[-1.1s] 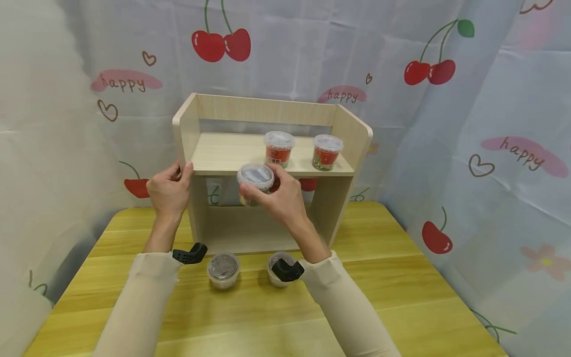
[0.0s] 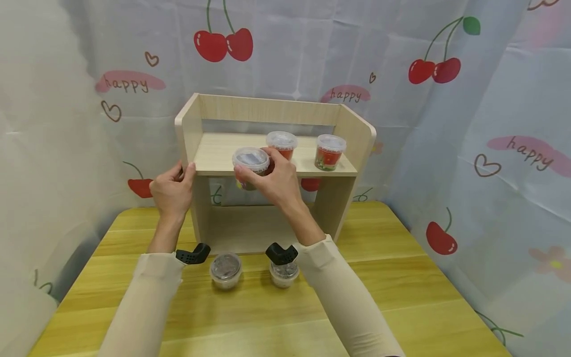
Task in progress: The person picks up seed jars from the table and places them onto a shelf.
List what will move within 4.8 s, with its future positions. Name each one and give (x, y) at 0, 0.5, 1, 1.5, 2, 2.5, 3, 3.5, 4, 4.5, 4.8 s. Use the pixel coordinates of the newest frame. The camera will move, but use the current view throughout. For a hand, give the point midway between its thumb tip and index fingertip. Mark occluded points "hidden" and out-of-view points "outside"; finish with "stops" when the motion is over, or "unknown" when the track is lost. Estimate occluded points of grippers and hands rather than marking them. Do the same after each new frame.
clear jar of black seeds with red label: (251, 168) (244, 161) (239, 156) (234, 154) (230, 149) stops
right hand: (251, 161) (244, 154) (238, 147) (234, 144) (230, 139) (229, 137) (228, 138) (232, 136) (233, 135) (235, 140) (236, 148)

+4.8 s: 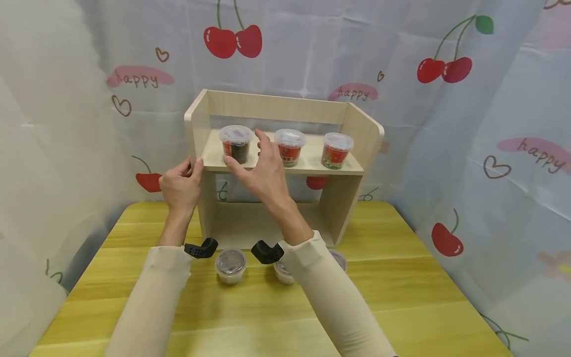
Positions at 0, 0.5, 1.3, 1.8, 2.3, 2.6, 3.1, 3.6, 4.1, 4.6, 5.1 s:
right hand: (244, 144) (258, 160) (294, 182) (310, 195) (323, 210) (329, 217) (336, 229) (342, 242) (337, 251) (335, 257) (336, 260)

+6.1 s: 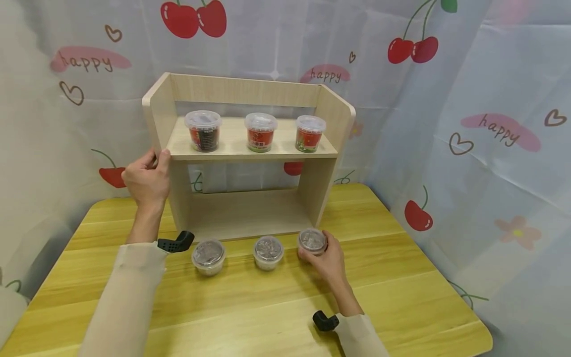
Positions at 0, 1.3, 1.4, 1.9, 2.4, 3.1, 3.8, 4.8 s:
short foil-lidded jar with orange contents: (311, 244) (300, 227) (299, 226) (292, 220) (289, 215) stops
right hand: (314, 240) (303, 224) (302, 222) (296, 216) (293, 213) (293, 212) (296, 213) (300, 225)

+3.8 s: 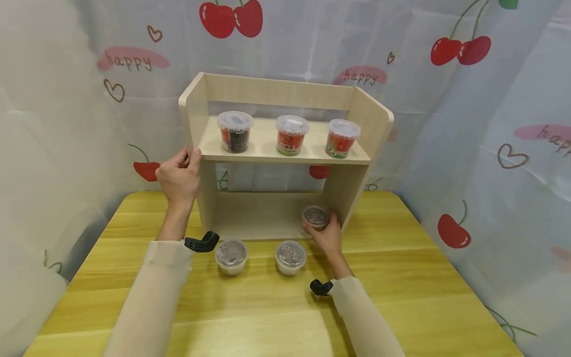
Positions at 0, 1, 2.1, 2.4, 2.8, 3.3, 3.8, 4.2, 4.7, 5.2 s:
right hand: (320, 218) (325, 231) (315, 243) (312, 244) (307, 246) (301, 250) (297, 251) stops

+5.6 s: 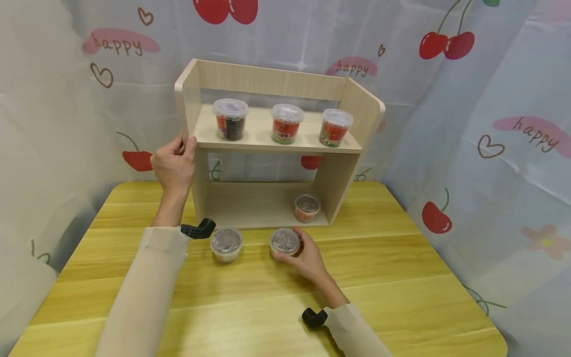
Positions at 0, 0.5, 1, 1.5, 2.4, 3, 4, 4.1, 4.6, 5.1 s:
short foil-lidded jar with pale contents: (285, 244) (286, 240) (285, 232) (281, 225) (276, 215) (273, 212) stops
right hand: (287, 241) (288, 237) (288, 228) (284, 221) (279, 212) (276, 209) (275, 205) (276, 205) (277, 209) (278, 214)

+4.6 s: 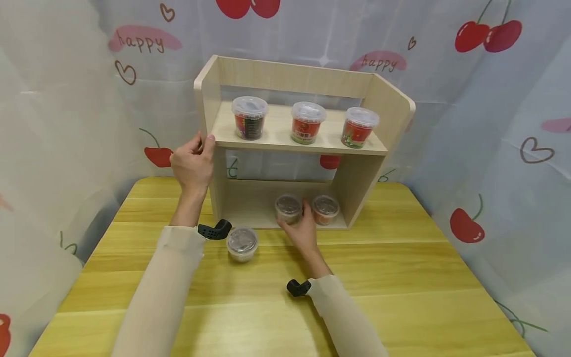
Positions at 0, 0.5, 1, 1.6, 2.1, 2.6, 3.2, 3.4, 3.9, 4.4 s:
right hand: (294, 210) (295, 215) (296, 220) (290, 230) (282, 235) (273, 237) (264, 240) (260, 240) (254, 239) (248, 240)

